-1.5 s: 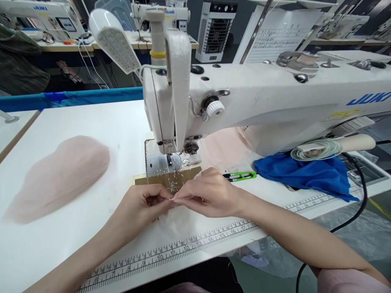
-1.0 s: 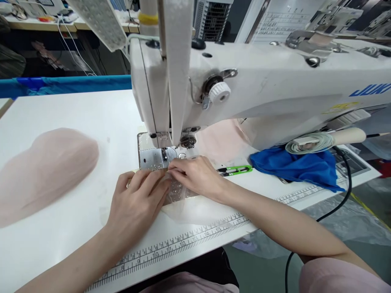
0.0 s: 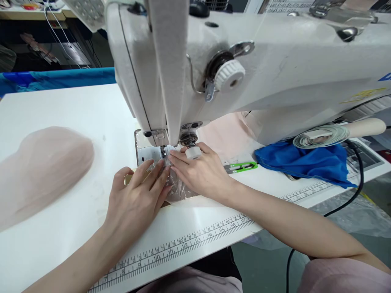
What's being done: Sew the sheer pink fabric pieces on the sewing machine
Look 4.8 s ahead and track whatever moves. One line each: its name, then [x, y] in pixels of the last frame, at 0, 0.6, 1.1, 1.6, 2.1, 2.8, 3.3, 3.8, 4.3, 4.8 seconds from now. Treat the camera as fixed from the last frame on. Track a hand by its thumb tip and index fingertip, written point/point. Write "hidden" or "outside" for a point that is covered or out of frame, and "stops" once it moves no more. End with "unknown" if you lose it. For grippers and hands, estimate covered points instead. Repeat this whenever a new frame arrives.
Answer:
sheer pink fabric piece: [177, 186] [177, 186] [178, 186] [177, 189] [173, 167] [170, 162] [171, 161] [171, 177] [169, 175] [168, 168]
left hand: [164, 182]/[170, 166] [166, 181]/[171, 165] [167, 179]/[168, 164] [166, 181]/[169, 169] [165, 169]/[169, 176] [167, 166]/[168, 166] [166, 162]/[170, 167] [165, 180]/[167, 182] [161, 185]/[169, 179] [158, 175]/[167, 168]
right hand: [174, 165]/[173, 160] [176, 163]/[171, 157] [175, 162]/[172, 157] [173, 204]/[181, 188] [179, 174]/[178, 171] [177, 160]/[175, 160] [176, 157]/[170, 157] [172, 174]/[181, 178] [182, 175]/[178, 182] [181, 164]/[176, 171]

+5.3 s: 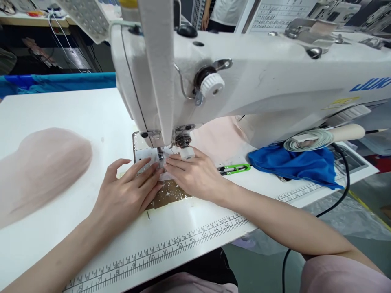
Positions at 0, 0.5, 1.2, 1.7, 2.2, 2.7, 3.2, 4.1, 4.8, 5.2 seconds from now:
sheer pink fabric piece: [164, 166] [163, 164] [162, 162] [161, 162] [162, 162] [152, 166] [159, 164] [162, 162] [160, 164] [157, 163]
left hand: [157, 180]/[162, 172] [156, 178]/[163, 170] [156, 174]/[162, 165] [159, 178]/[167, 168] [162, 190]/[164, 170] [145, 170]/[143, 151] [158, 176]/[162, 163] [159, 181]/[163, 165] [162, 187]/[162, 163] [155, 187]/[163, 183]
right hand: [173, 168]/[167, 167] [172, 167]/[167, 164] [171, 165]/[168, 163] [165, 168]/[169, 157] [188, 155]/[176, 153] [179, 171]/[166, 174] [180, 165]/[168, 164] [178, 165]/[168, 163] [181, 165]/[169, 164] [170, 169]/[163, 172]

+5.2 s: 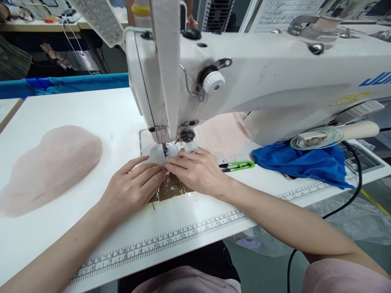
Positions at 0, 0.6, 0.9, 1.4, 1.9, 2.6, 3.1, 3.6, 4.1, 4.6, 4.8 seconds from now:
sheer pink fabric piece: [162, 158] [164, 158] [170, 164] [165, 156] [162, 153] [160, 152] [159, 150] [158, 149] [154, 147] [142, 145] [146, 189]
left hand: [160, 180]/[168, 176] [171, 155]/[164, 155] [166, 170]/[170, 165] [162, 178]/[171, 167] [162, 175]/[171, 165] [162, 178]/[170, 169] [162, 176]/[168, 163] [163, 178]/[167, 166] [164, 172]/[168, 158] [137, 160]/[141, 159] [124, 196]/[124, 208]
right hand: [175, 164]/[168, 167] [170, 151]/[172, 153] [173, 164]/[174, 168] [177, 167]/[174, 173] [178, 164]/[174, 170] [174, 164]/[172, 166] [180, 164]/[171, 163] [180, 160]/[170, 159] [183, 158]/[170, 156] [180, 159]/[167, 157] [153, 202]/[137, 181]

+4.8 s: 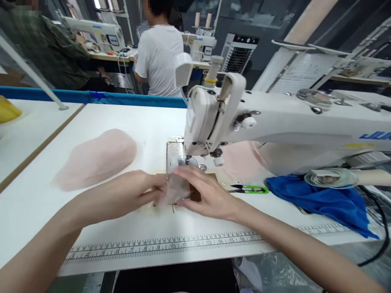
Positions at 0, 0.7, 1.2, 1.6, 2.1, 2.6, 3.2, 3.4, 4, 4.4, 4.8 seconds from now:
sheer pink fabric piece: [173, 189] [96, 151] [98, 157] hidden hidden hidden hidden hidden hidden hidden hidden
sheer pink fabric piece: hidden hidden hidden [239, 154] [244, 155] [230, 232] [193, 209] stops
left hand: [161, 188]/[158, 199] [92, 123]/[93, 129] unknown
right hand: [180, 200]/[171, 179] [120, 133]/[120, 138] [138, 143]/[137, 139] [241, 166]/[226, 164] [252, 149]/[241, 150] [205, 217]/[236, 229] [189, 177]/[190, 182] [192, 176]/[192, 181] [193, 178]/[191, 178] stops

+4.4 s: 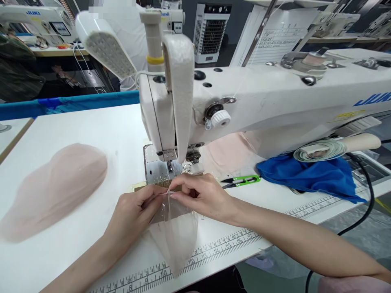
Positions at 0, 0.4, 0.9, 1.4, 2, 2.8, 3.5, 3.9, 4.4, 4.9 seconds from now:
sheer pink fabric piece: [175, 230] [174, 231] [172, 231] [177, 239] [182, 252] [181, 224] [186, 210] [186, 205] stops
left hand: [161, 194]/[166, 197] [161, 194]/[167, 197] [164, 196]/[161, 200] [169, 207]/[171, 206] [170, 216]/[184, 210] [165, 194]/[160, 199] [171, 192]/[180, 182] [174, 193]/[178, 176] [176, 192]/[176, 175] [174, 190]/[175, 173]
right hand: [172, 194]/[170, 191] [172, 195]/[169, 192] [171, 197]/[167, 197] [176, 207]/[177, 209] [180, 217]/[180, 222] [176, 185]/[174, 190] [183, 177]/[178, 176] [183, 177]/[181, 173] [182, 175]/[180, 173] [184, 173]/[179, 170]

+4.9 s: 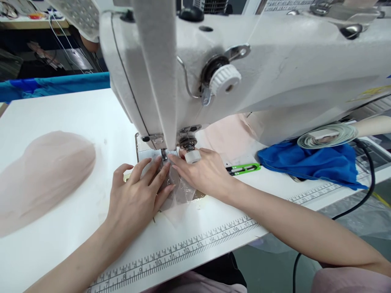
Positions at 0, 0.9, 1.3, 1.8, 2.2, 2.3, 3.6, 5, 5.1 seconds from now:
sheer pink fabric piece: [180, 194] [172, 187] [172, 185] [170, 185] [165, 175] [164, 175] [164, 169] [171, 182] [171, 180]
left hand: [168, 181]/[169, 163] [166, 193]/[160, 197] [159, 188]/[164, 194] [168, 192]/[166, 173] [156, 180]/[149, 196] [160, 182]/[150, 198] [156, 171]/[152, 181] [160, 200]/[171, 187] [159, 199]/[171, 187]
right hand: [178, 162]/[173, 159] [190, 185]/[188, 194] [183, 187]/[186, 193] [186, 183]/[188, 191] [183, 165]/[174, 167] [183, 164]/[174, 166] [186, 160]/[173, 160] [185, 183]/[183, 190] [184, 181]/[183, 189]

